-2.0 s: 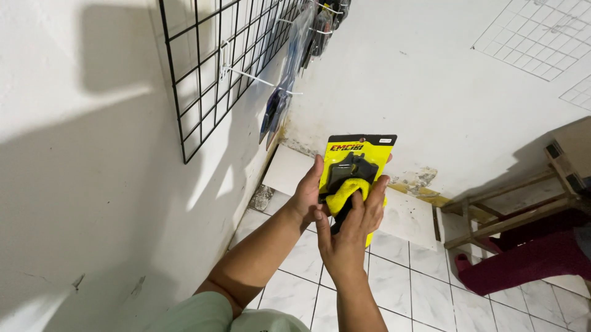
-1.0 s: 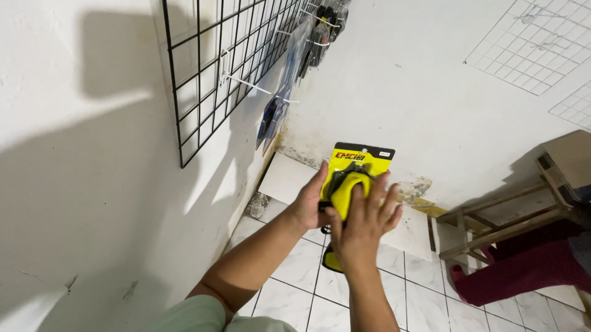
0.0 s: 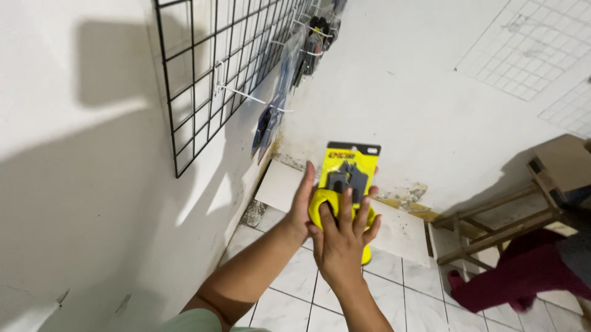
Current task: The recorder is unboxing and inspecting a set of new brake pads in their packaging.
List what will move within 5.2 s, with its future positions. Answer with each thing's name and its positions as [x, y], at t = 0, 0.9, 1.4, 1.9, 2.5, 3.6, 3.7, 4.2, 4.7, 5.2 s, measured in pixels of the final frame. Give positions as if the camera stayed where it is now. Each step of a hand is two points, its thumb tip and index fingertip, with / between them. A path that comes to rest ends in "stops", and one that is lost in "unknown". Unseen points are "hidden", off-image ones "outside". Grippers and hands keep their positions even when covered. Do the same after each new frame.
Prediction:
yellow brake pad package: [348, 179] [345, 194] [341, 190] [354, 191] [337, 186] [346, 189] [343, 188] [339, 180] [348, 191] [346, 179]
yellow and black cloth: [340, 212] [365, 195] [354, 191] [347, 183] [358, 206] [348, 222] [345, 224] [338, 228] [338, 235] [334, 230]
left hand: [312, 160]/[359, 170] [316, 183]/[359, 191] [316, 175]/[355, 189] [322, 178]/[356, 190] [310, 171]/[344, 179] [323, 181]/[353, 189] [321, 178]/[353, 187] [302, 157]/[346, 174] [317, 166]/[352, 180] [318, 163]/[343, 168]
right hand: [308, 225]/[319, 204] [351, 192]/[371, 170] [334, 201]/[349, 179] [324, 197]/[338, 174] [348, 203]/[361, 181] [368, 182]/[379, 156] [365, 186]/[377, 160] [357, 207]/[356, 189] [373, 201]/[364, 181] [366, 198]/[368, 173]

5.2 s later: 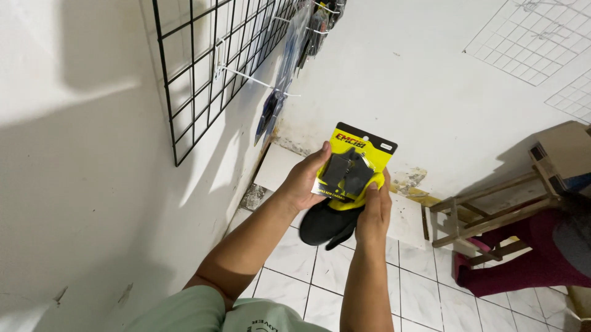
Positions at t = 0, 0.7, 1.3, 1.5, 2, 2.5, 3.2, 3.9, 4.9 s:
yellow brake pad package: [353, 164] [355, 168] [361, 159] [356, 146] [358, 145] [350, 144] [356, 140] [366, 136] [362, 137]
yellow and black cloth: [338, 216] [350, 213] [353, 206] [345, 196] [355, 189] [345, 184] [353, 179] [345, 189] [363, 174]
left hand: [324, 146]/[350, 152] [330, 147]/[353, 150] [338, 139]/[359, 149] [331, 124]/[351, 134] [338, 123]/[357, 134] [334, 124]/[349, 136] [335, 121]/[353, 125] [333, 116]/[361, 120] [334, 124]/[375, 122]
right hand: [372, 184]/[376, 158] [383, 175]/[382, 154] [388, 167]/[382, 151] [373, 171]/[372, 150] [387, 152]/[381, 138] [375, 154]/[377, 138] [385, 139]/[388, 119] [368, 169]/[366, 163] [342, 188]/[366, 164]

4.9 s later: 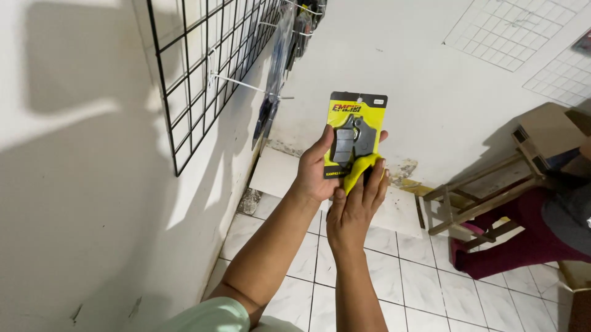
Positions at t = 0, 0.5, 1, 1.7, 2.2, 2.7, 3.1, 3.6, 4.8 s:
yellow brake pad package: [355, 135] [357, 137] [364, 133] [370, 132] [362, 122] [358, 127] [347, 129] [343, 136] [348, 139]
yellow and black cloth: [358, 172] [355, 178] [360, 168] [344, 170] [362, 176] [356, 169] [353, 173] [355, 178] [357, 190]
left hand: [326, 125]/[366, 119] [322, 125]/[363, 124] [328, 129]/[360, 130] [341, 120]/[366, 120] [338, 106]/[371, 101] [326, 117]/[356, 121] [312, 126]/[336, 117] [311, 123]/[350, 114] [313, 129]/[353, 114]
right hand: [339, 188]/[360, 163] [349, 191]/[353, 166] [351, 178]/[359, 154] [330, 183]/[333, 163] [368, 179]/[370, 159] [327, 189]/[334, 168] [320, 185]/[320, 167] [351, 188]/[336, 183] [362, 186]/[351, 176]

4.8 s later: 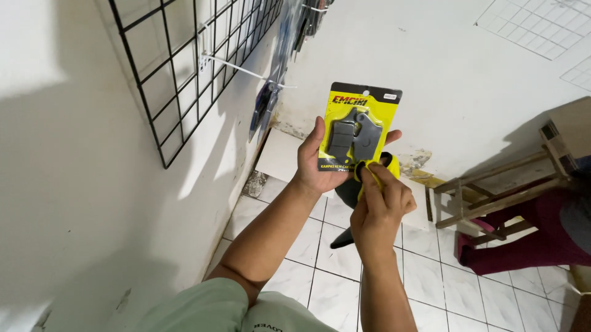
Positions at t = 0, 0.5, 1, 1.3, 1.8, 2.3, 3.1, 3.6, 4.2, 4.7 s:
yellow brake pad package: [357, 129] [359, 132] [364, 139] [365, 143] [369, 151] [360, 153] [352, 163] [344, 151] [335, 139] [346, 142]
yellow and black cloth: [362, 186] [353, 187] [354, 192] [358, 192] [360, 200] [355, 198] [348, 203] [342, 198] [344, 184] [346, 200]
left hand: [319, 116]/[364, 102] [321, 125]/[360, 112] [335, 144]/[371, 120] [336, 151]/[368, 108] [341, 162]/[375, 116] [328, 160]/[366, 141] [319, 169]/[358, 153] [307, 151]/[359, 129] [299, 135]/[347, 112] [310, 142]/[359, 120]
right hand: [368, 182]/[357, 170] [352, 192]/[348, 176] [360, 194]/[359, 171] [362, 199]/[360, 177] [369, 200]/[369, 177] [361, 208]/[359, 186] [355, 212]/[353, 188] [347, 210]/[345, 186] [346, 195]/[344, 174] [368, 190]/[366, 170]

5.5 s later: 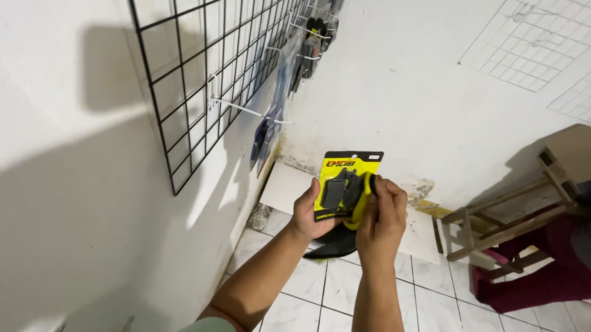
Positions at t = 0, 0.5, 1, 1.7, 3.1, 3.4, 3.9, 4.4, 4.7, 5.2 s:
yellow brake pad package: [346, 185] [336, 182] [342, 162] [338, 173] [337, 177] [333, 184] [330, 190] [335, 203] [327, 195] [326, 188]
yellow and black cloth: [352, 219] [342, 227] [343, 193] [335, 217] [337, 225] [339, 231] [340, 249] [337, 257] [333, 250] [336, 247]
left hand: [316, 180]/[351, 175] [313, 172]/[346, 172] [313, 156]/[351, 153] [318, 167]/[349, 167] [314, 161]/[353, 157] [303, 158]/[350, 156] [292, 165]/[341, 160] [308, 172]/[352, 173] [289, 165]/[336, 161] [287, 172]/[323, 147]
right hand: [374, 200]/[373, 181] [358, 190]/[353, 174] [348, 186]/[346, 166] [356, 168]/[356, 155] [363, 151]/[347, 150] [372, 158]/[357, 159] [364, 190]/[350, 187] [362, 191]/[343, 187] [363, 207]/[355, 200] [360, 219]/[356, 203]

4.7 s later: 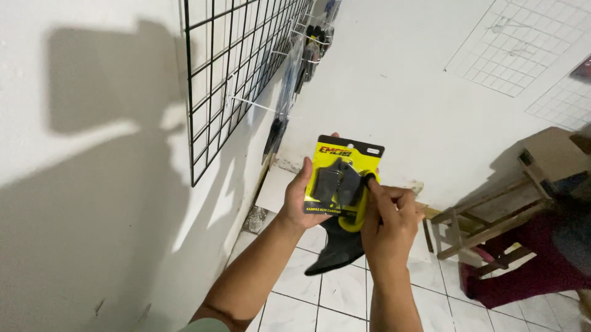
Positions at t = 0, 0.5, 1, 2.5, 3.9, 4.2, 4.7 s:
yellow brake pad package: [342, 177] [340, 172] [342, 182] [338, 179] [344, 168] stops
yellow and black cloth: [347, 231] [348, 228] [353, 229] [345, 215] [355, 213] [351, 209] [352, 217]
left hand: [305, 150]/[350, 146] [303, 157]/[336, 133] [317, 163]/[351, 153] [320, 162]/[354, 151] [318, 150]/[353, 139] [319, 145]/[356, 141] [310, 142]/[349, 132]
right hand: [374, 190]/[367, 182] [371, 202]/[367, 186] [367, 169]/[350, 166] [357, 150]/[338, 145] [384, 148]/[371, 145] [375, 171]/[367, 164] [372, 196]/[366, 185]

